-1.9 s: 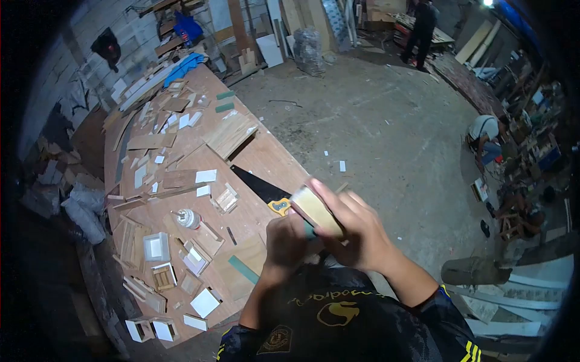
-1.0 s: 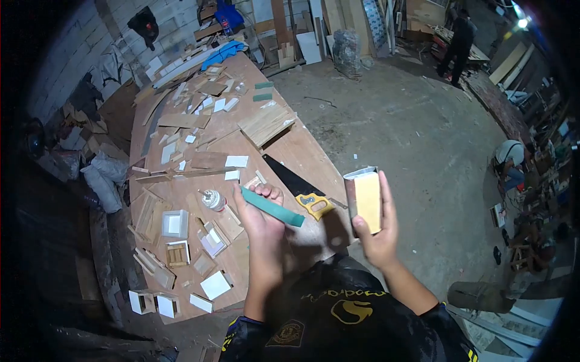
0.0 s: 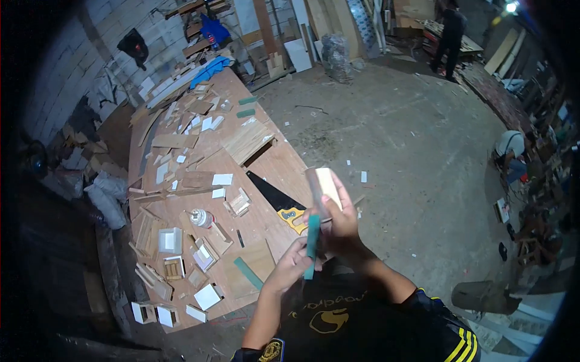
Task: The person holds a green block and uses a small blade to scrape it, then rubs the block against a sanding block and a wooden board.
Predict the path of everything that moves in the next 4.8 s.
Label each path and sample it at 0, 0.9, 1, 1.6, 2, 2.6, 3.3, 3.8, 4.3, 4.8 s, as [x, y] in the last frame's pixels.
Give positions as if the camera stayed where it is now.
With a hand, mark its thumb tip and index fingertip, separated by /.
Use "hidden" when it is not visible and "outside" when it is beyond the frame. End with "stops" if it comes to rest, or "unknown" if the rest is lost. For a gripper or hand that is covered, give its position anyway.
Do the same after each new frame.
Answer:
green block: [312, 245] [311, 217] [309, 218] [302, 219] [298, 217] [297, 220] [312, 215] [310, 212] [318, 215] [302, 222]
wooden sanding block: [324, 192] [328, 195] [333, 198] [316, 209] [306, 194] [306, 196] [308, 156] [308, 177] [314, 183] [323, 166]
left hand: [306, 253]/[313, 240] [322, 216]/[304, 210] [321, 216]/[303, 212] [309, 221]/[290, 208] [305, 226]/[289, 215] [304, 221]/[289, 220] [319, 221]/[305, 215] [315, 213]/[303, 210] [321, 218]/[310, 213] [314, 223]/[295, 213]
right hand: [326, 197]/[326, 174] [338, 210]/[319, 171] [339, 210]/[323, 175] [329, 217]/[311, 193] [322, 206]/[297, 184] [320, 210]/[301, 176] [314, 175]/[297, 139] [319, 192]/[298, 155] [324, 196]/[301, 164] [334, 182]/[317, 145]

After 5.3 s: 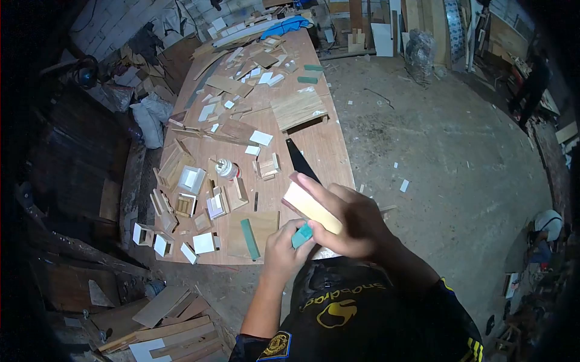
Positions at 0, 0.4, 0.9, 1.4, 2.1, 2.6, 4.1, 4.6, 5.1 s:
green block: [302, 236] [284, 235] [272, 257] [237, 247] [245, 242] [249, 242] [229, 244] [226, 262] [235, 268]
green block: [250, 238] [250, 238] [250, 238] [250, 238] [250, 238] [250, 238] [234, 242] [230, 258] [239, 264]
wooden sanding block: [312, 207] [293, 223] [374, 183] [317, 242] [323, 252] [309, 245] [301, 234] [301, 234] hidden
square plywood board: [253, 234] [253, 234] [253, 234] [253, 234] [253, 234] [253, 234] [253, 234] [248, 235] [286, 229]
left hand: [316, 236]/[303, 223] [304, 234]/[295, 222] [275, 244]/[273, 237] [229, 238]/[231, 236] [238, 233]/[237, 233] [242, 235]/[242, 234] [242, 249]/[225, 242] [239, 266]/[221, 263] [244, 267]/[229, 267]
right hand: [322, 223]/[310, 176] [306, 238]/[283, 192] [365, 199]/[379, 155] [317, 248]/[320, 228] [321, 259]/[324, 240] [307, 253]/[310, 234] [272, 236]/[284, 232] [262, 237]/[261, 234] [313, 222]/[316, 224]

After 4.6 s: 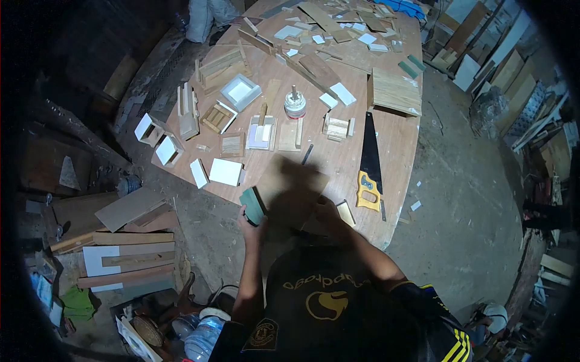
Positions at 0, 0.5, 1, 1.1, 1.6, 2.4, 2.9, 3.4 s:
green block: [249, 207] [259, 220] [253, 239] [251, 241] [248, 235] [237, 224] [248, 206] [267, 201]
green block: [256, 205] [264, 217] [258, 235] [256, 238] [252, 232] [242, 222] [256, 205] [272, 201]
square plywood board: [292, 190] [336, 204] [344, 205] [343, 205] [348, 205] [312, 191] [307, 190] [306, 190]
thin hacksaw blade: [307, 155] [307, 155] [307, 155] [307, 155] [307, 155] [280, 179] [276, 175] [274, 171]
white rectangular panel: hidden [299, 181] [299, 181] [299, 181] [299, 181] [263, 167] [258, 166] [255, 166]
left hand: [264, 218]/[242, 205] [271, 224]/[251, 215] [264, 240]/[242, 232] [261, 242]/[239, 235] [260, 240]/[241, 232] [251, 234]/[234, 224] [263, 222]/[244, 205] [277, 219]/[259, 194]
right hand: [310, 202]/[307, 196] [368, 212]/[368, 215] [371, 210]/[371, 210] [371, 209]/[371, 210] [373, 212]/[373, 211] [333, 201]/[344, 201] [329, 197]/[341, 198] [332, 207]/[343, 199]

